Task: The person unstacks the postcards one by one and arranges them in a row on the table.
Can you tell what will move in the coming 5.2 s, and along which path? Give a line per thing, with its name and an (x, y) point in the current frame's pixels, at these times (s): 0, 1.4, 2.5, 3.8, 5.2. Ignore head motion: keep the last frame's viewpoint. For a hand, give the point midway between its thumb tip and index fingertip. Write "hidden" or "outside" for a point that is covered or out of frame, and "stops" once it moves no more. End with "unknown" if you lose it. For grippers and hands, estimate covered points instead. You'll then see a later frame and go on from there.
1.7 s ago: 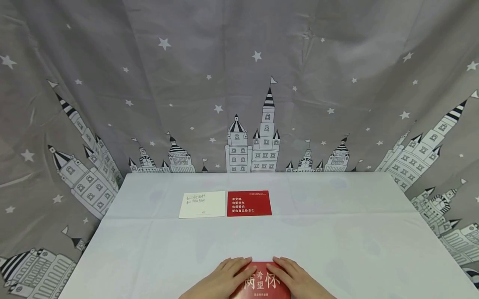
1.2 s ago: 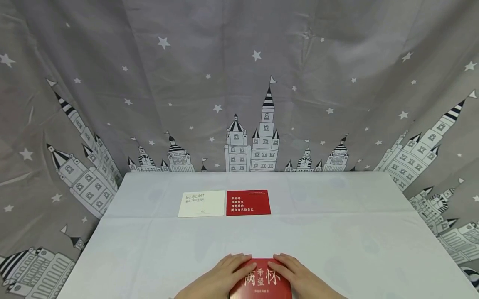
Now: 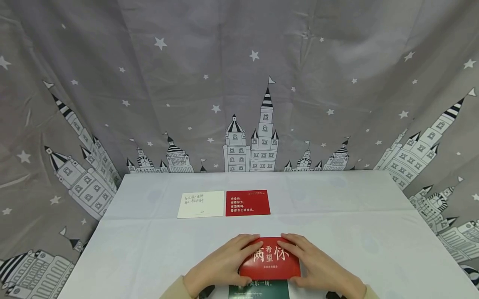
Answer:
red postcard with large characters: (269, 258) (283, 237) (287, 223) (291, 212) (292, 202)
left hand: (250, 261) (262, 238) (267, 225) (272, 213) (273, 202)
right hand: (273, 261) (286, 238) (289, 224) (293, 213) (295, 202)

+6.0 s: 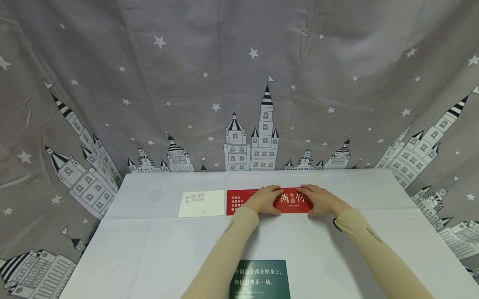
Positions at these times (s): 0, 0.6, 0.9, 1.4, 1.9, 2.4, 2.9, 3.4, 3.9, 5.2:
left hand: (274, 201) (273, 201) (271, 201) (265, 202) (260, 212) (256, 223) (249, 230) (243, 236) (241, 249) (243, 286)
right hand: (293, 201) (294, 201) (295, 200) (292, 199) (291, 205) (286, 213) (284, 223) (281, 229) (276, 240) (263, 283)

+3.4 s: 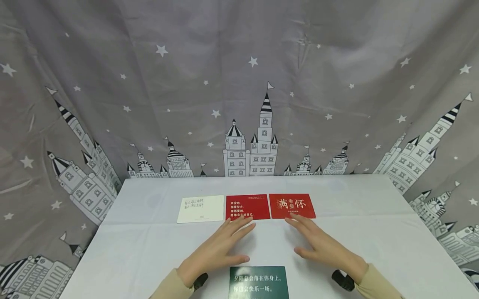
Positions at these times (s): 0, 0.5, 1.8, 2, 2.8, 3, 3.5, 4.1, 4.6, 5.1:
green postcard: (258, 285) (258, 285) (258, 285) (258, 285) (259, 286) (259, 285) (259, 282) (254, 278) (245, 273) (232, 267)
left hand: (243, 240) (241, 253) (243, 291) (243, 291) (243, 293) (242, 293) (241, 290) (236, 284) (225, 279) (209, 271)
right hand: (281, 233) (276, 243) (263, 288) (261, 288) (260, 290) (262, 289) (263, 287) (257, 277) (250, 273) (239, 267)

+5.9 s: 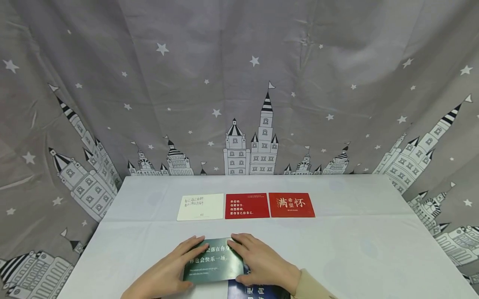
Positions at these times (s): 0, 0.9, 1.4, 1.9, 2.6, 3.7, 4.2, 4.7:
green postcard: (214, 260) (199, 254) (192, 250) (185, 247) (176, 246) (169, 244) stops
left hand: (194, 263) (177, 255) (171, 252) (165, 249) (157, 248) (151, 247) (151, 247) (159, 245)
right hand: (222, 258) (208, 251) (201, 248) (194, 245) (186, 245) (179, 245) (179, 245) (186, 241)

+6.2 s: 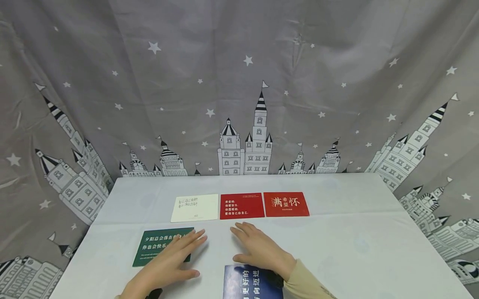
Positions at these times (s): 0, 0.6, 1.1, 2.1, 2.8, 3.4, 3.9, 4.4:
blue postcard: (252, 284) (252, 284) (252, 284) (252, 284) (253, 286) (251, 284) (247, 281) (241, 273)
left hand: (195, 254) (209, 262) (221, 272) (237, 292) (237, 294) (234, 293) (229, 290) (223, 275)
right hand: (224, 242) (241, 244) (247, 248) (251, 288) (250, 290) (250, 290) (246, 287) (241, 274)

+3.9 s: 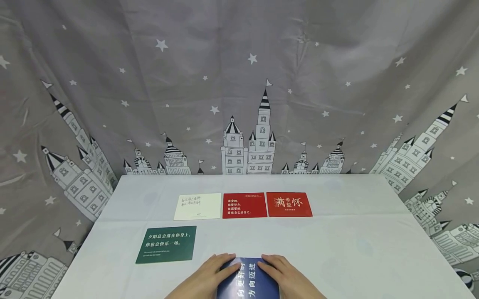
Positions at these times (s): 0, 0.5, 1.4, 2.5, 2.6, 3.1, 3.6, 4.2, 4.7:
blue postcard: (249, 280) (243, 272) (235, 259) (228, 249) (228, 248) (225, 245) (224, 242) stops
left hand: (231, 289) (225, 274) (212, 262) unknown
right hand: (247, 286) (243, 273) (238, 259) (232, 248) (231, 247) (228, 244) (226, 241) stops

